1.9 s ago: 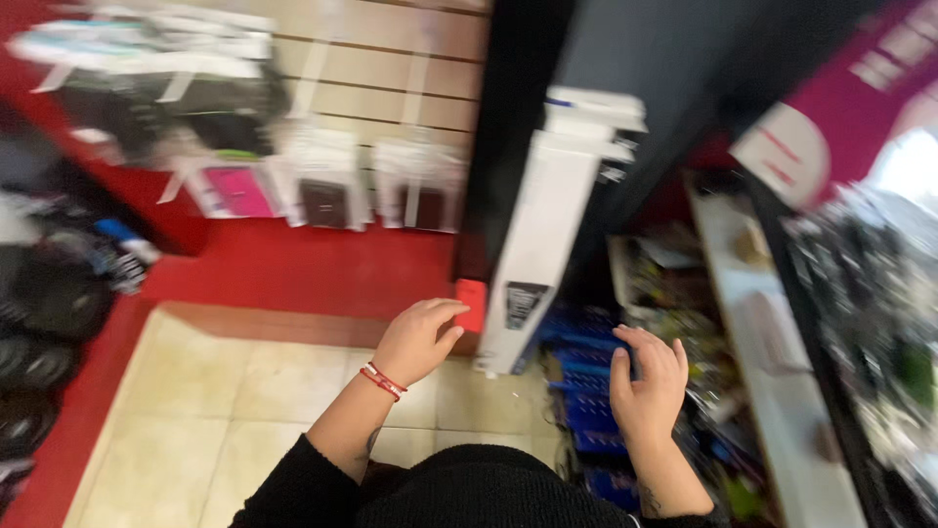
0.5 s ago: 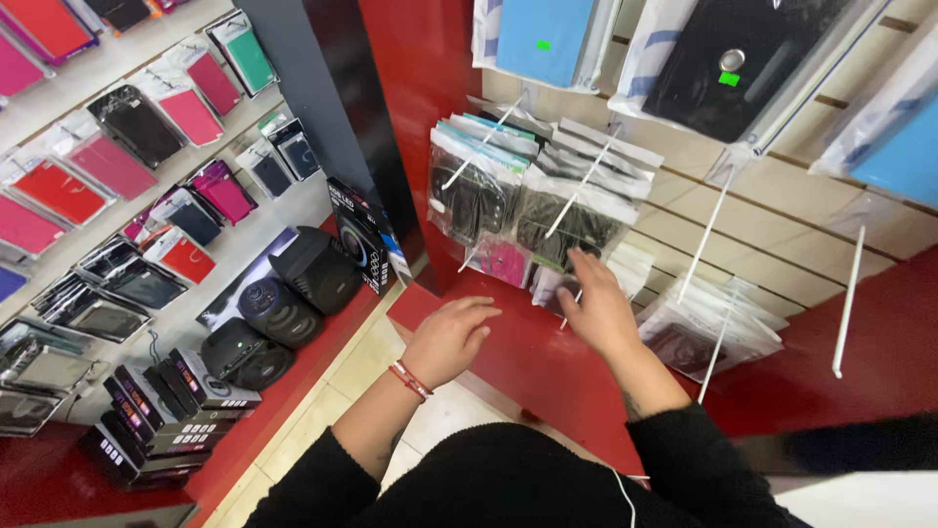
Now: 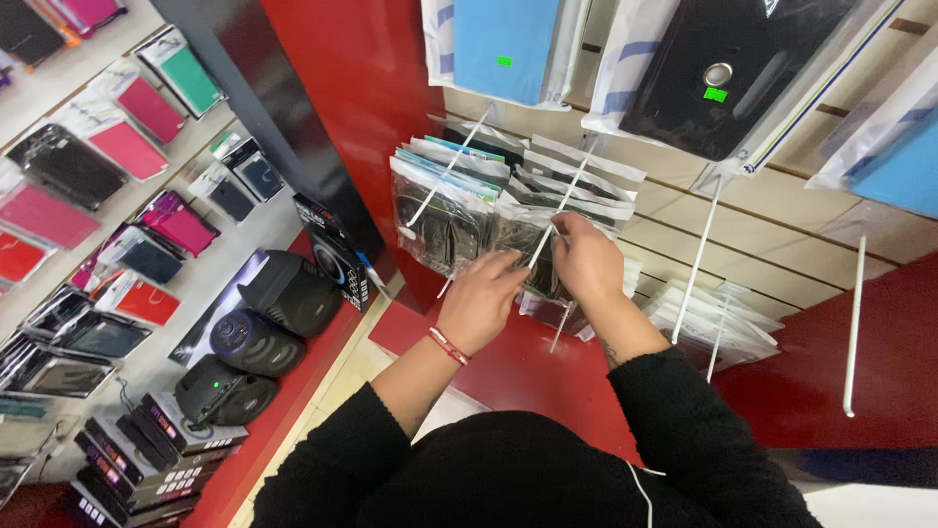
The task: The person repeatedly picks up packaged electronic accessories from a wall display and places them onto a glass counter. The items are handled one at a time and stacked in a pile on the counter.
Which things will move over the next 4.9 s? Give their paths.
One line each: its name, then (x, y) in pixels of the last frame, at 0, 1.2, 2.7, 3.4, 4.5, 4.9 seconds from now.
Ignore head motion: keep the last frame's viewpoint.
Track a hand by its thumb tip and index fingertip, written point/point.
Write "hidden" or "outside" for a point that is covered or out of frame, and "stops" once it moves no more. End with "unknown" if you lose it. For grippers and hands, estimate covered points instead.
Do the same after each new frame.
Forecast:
bagged black armband with green strap: (539, 252) (524, 352) outside hidden hidden outside
left hand: (516, 288)/(528, 274) (494, 328)/(502, 318) outside unknown
right hand: (556, 240)/(554, 222) (568, 368)/(578, 346) outside unknown

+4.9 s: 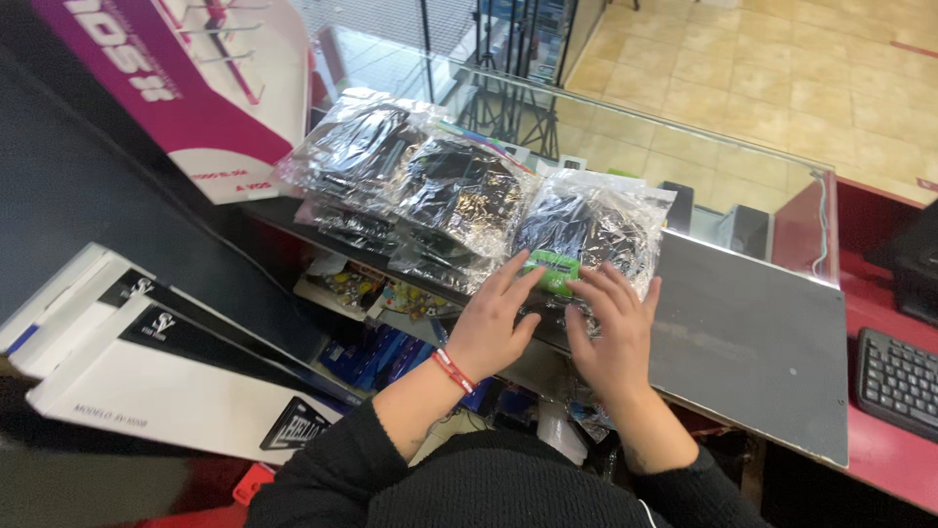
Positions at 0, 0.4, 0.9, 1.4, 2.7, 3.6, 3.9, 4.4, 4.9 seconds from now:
left hand: (535, 317)/(543, 268) (434, 375)/(420, 327) outside outside outside outside outside outside outside
right hand: (570, 305)/(566, 282) (501, 352)/(487, 339) (289, 482)/(260, 484) outside outside outside outside outside outside

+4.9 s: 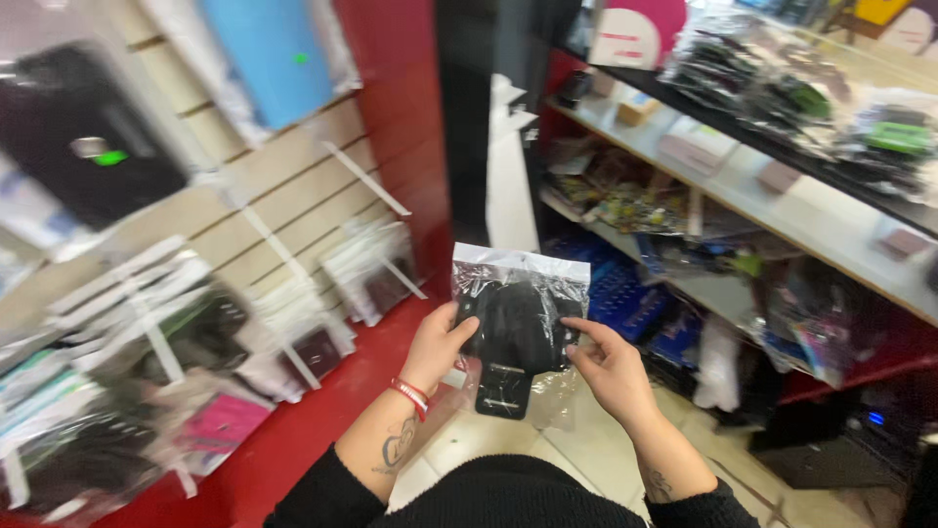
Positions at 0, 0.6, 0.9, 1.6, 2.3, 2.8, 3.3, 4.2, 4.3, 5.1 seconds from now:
bagged black armband: (517, 326) (757, 312) (831, 302) outside (908, 122) stops
left hand: (475, 320)/(476, 310) (699, 315)/(695, 265) (774, 296)/(789, 249) (897, 94)/(924, 35) (889, 137)/(863, 126) (820, 133)/(823, 122) (693, 194)/(690, 181) (410, 456)/(399, 434) (394, 472)/(383, 450) (205, 426)/(202, 411)
right hand: (574, 353)/(569, 322) (805, 352)/(823, 319) (843, 349)/(874, 325) outside (935, 140)/(934, 138) outside (785, 178)/(768, 162) (486, 370)/(451, 352) (468, 389)/(432, 371) (194, 341)/(157, 312)

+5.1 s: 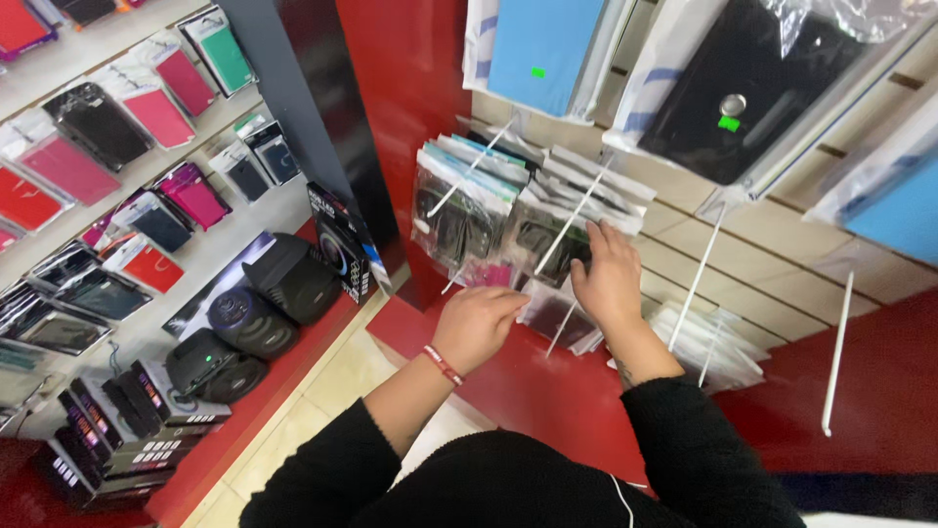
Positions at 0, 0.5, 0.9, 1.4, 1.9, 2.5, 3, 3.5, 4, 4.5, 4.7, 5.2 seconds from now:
bagged black armband: (555, 243) (541, 255) (524, 303) (516, 333) (599, 445) outside outside hidden hidden hidden hidden hidden
left hand: (516, 313)/(527, 303) (536, 280)/(539, 279) (519, 279)/(515, 229) (480, 316)/(484, 308) (568, 387)/(574, 390) outside outside unknown
right hand: (575, 262)/(590, 223) (560, 275)/(559, 264) (548, 302)/(547, 293) (570, 344)/(566, 336) (605, 505)/(670, 516) outside outside unknown

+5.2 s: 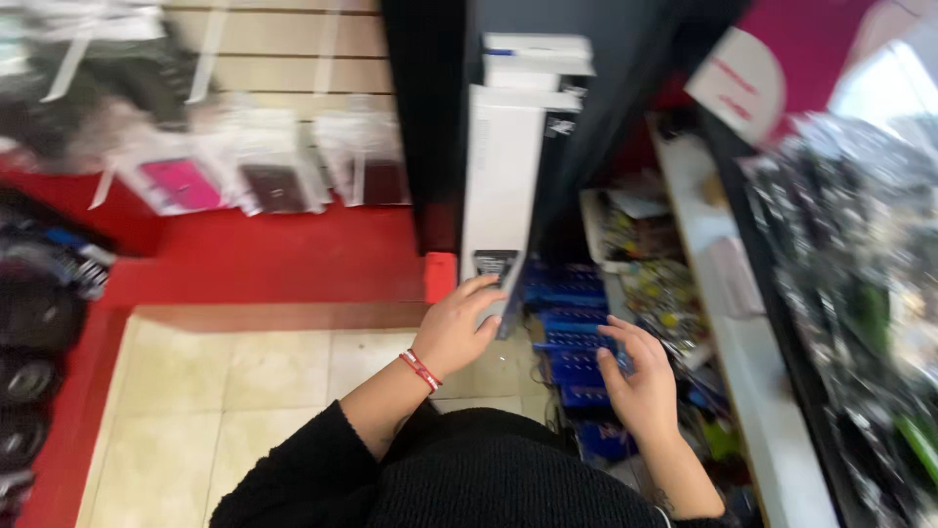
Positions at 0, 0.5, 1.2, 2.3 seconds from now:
left hand: (494, 319)/(503, 295) (218, 287)/(214, 258) (19, 239)/(15, 212) (84, 115)/(87, 111)
right hand: (603, 351)/(600, 331) (370, 267)/(365, 232) (157, 205)/(145, 170) (133, 73)/(127, 65)

